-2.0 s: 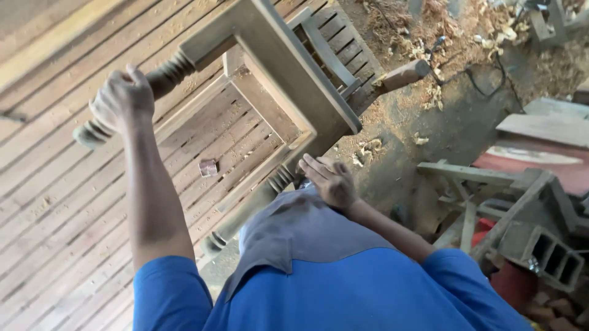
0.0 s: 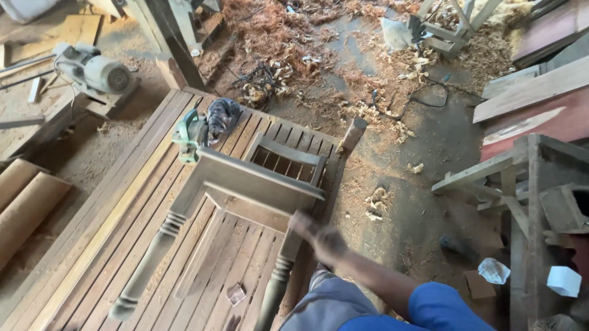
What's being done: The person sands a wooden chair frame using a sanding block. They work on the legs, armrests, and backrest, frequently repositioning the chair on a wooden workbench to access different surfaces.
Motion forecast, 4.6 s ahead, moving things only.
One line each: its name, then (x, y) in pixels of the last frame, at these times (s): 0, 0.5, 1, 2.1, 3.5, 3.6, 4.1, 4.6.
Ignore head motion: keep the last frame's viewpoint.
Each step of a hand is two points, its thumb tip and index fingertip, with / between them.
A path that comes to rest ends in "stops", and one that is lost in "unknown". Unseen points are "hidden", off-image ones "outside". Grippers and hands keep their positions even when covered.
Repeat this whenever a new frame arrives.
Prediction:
right hand: (321, 240)/(291, 222) (311, 257)/(294, 215) (300, 247)/(293, 254) (329, 241)/(299, 213) (307, 219)/(315, 213) (313, 205)/(318, 208) (304, 224)/(315, 218) (306, 231)/(313, 230)

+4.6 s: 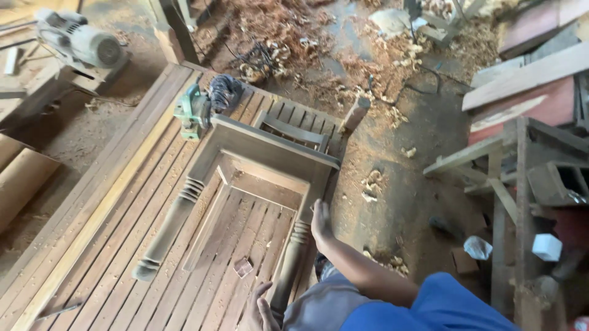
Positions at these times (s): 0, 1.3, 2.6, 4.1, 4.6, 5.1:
small folded reddish-brown sandpaper: hidden hidden hidden (328, 214) (325, 197) (329, 195)
left hand: (258, 300)/(270, 284) (258, 302)/(270, 286) (266, 293)/(275, 284) stops
right hand: (320, 200)/(323, 202) (316, 208)/(322, 210) (325, 194)/(327, 193) (327, 195)/(327, 201) (327, 189)/(327, 195) (330, 192)/(330, 193)

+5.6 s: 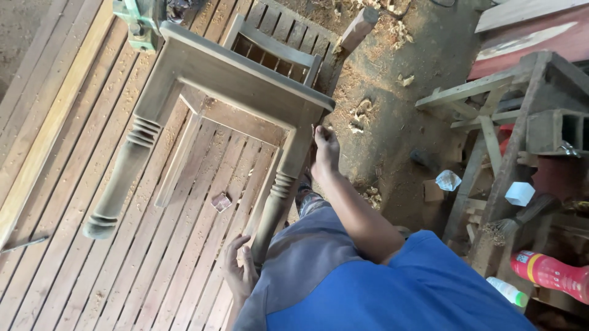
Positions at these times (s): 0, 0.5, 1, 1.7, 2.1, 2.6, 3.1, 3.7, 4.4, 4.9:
small folded reddish-brown sandpaper: (314, 132) (323, 114) (304, 130) (275, 154) (278, 158) (272, 162) (276, 159) (280, 154) (281, 161) (282, 148)
left hand: (244, 247)/(249, 238) (246, 248)/(251, 240) (246, 246)/(252, 240) (233, 250)/(227, 251) (225, 275)/(228, 272) (222, 268)/(223, 265) (222, 262)/(224, 257) stops
right hand: (318, 128)/(318, 130) (324, 112)/(324, 117) (304, 158)/(310, 159) (272, 166)/(276, 156) (279, 163)/(282, 156) (275, 169)/(276, 160) (279, 169)/(281, 164) (279, 165)/(280, 160) (279, 168)/(290, 159) (279, 162)/(283, 156)

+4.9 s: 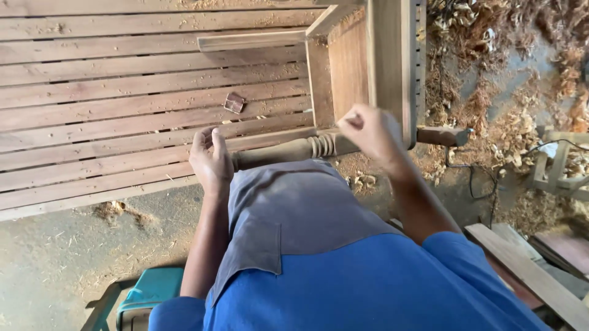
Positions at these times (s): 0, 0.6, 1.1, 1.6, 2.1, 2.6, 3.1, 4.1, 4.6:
small folded reddish-brown sandpaper: (353, 121) (339, 127) (331, 138) (326, 133) hidden hidden hidden hidden (360, 145)
left hand: (217, 130)/(217, 128) (218, 131)/(221, 128) (221, 131)/(222, 127) (219, 131)/(218, 129) (225, 128)/(222, 132) (222, 129)/(221, 135) (224, 127)/(221, 129) (224, 130)/(220, 125) (357, 153)/(362, 148)
right hand: (339, 126)/(346, 126) (331, 133)/(341, 135) (324, 139)/(332, 141) (320, 131)/(325, 135) (317, 128)/(321, 131) (320, 135)/(324, 145) (325, 135)/(329, 145) (312, 104)/(318, 113) (359, 129)/(353, 134)

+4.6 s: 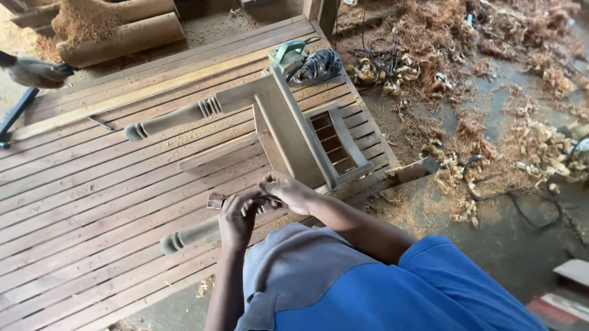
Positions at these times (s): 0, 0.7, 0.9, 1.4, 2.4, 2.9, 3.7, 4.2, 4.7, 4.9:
small folded reddish-brown sandpaper: (264, 194) (257, 193) (251, 187) hidden hidden hidden hidden hidden hidden hidden
left hand: (261, 201)/(259, 195) (256, 197)/(257, 200) (242, 194)/(231, 179) (235, 221)/(229, 218) (230, 226)/(227, 219) (228, 224)/(227, 219) (239, 231)/(230, 217) (242, 234)/(230, 218) (242, 233)/(229, 217) (244, 225)/(227, 217)
right hand: (259, 181)/(263, 188) (259, 190)/(265, 197) (249, 183)/(255, 185) (251, 215)/(251, 208) (242, 200)/(241, 189) (237, 199)/(240, 201) (237, 203)/(239, 201) (239, 204)/(239, 199) (238, 205)/(243, 204) (246, 209)/(240, 198)

